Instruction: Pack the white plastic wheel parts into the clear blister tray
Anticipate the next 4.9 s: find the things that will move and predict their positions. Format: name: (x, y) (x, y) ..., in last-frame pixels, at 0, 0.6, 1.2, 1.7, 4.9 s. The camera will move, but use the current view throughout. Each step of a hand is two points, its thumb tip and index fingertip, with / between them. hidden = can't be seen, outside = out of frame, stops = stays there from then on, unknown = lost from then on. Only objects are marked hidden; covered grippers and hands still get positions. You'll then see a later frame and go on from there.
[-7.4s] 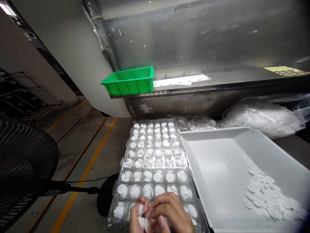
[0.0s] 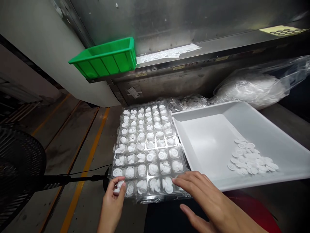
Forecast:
small bunch of white plastic wheels: (119, 188) hidden hidden hidden (176, 224)
left hand: (126, 180)/(124, 179) (125, 192)/(124, 182) (119, 196)/(121, 185) (123, 194)/(122, 195) unknown
right hand: (187, 203)/(173, 183) (187, 201)/(177, 193) (184, 202)/(176, 199) (179, 204)/(177, 210) outside/(179, 208)

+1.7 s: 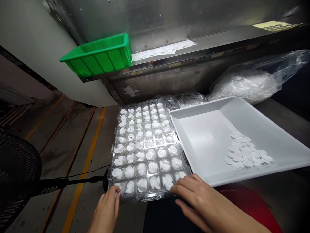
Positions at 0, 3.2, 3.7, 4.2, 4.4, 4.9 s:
small bunch of white plastic wheels: hidden (178, 221) (179, 222) (131, 197) (122, 193) hidden
right hand: (180, 200)/(178, 206) outside/(181, 205) outside/(181, 205) (181, 223)/(172, 185) (179, 206)/(172, 176) (184, 192)/(177, 166)

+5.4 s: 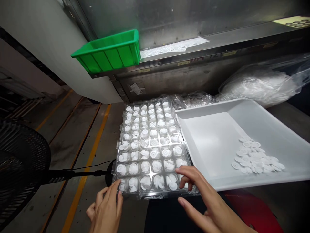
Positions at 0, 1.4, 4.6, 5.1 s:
left hand: (119, 191)/(122, 183) (129, 187)/(124, 184) unknown
right hand: (187, 197)/(177, 173) (191, 182)/(185, 161) unknown

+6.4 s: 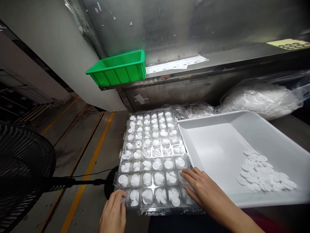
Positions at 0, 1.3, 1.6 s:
right hand: (186, 185)/(181, 181) (189, 184)/(187, 186) (190, 186)/(186, 184)

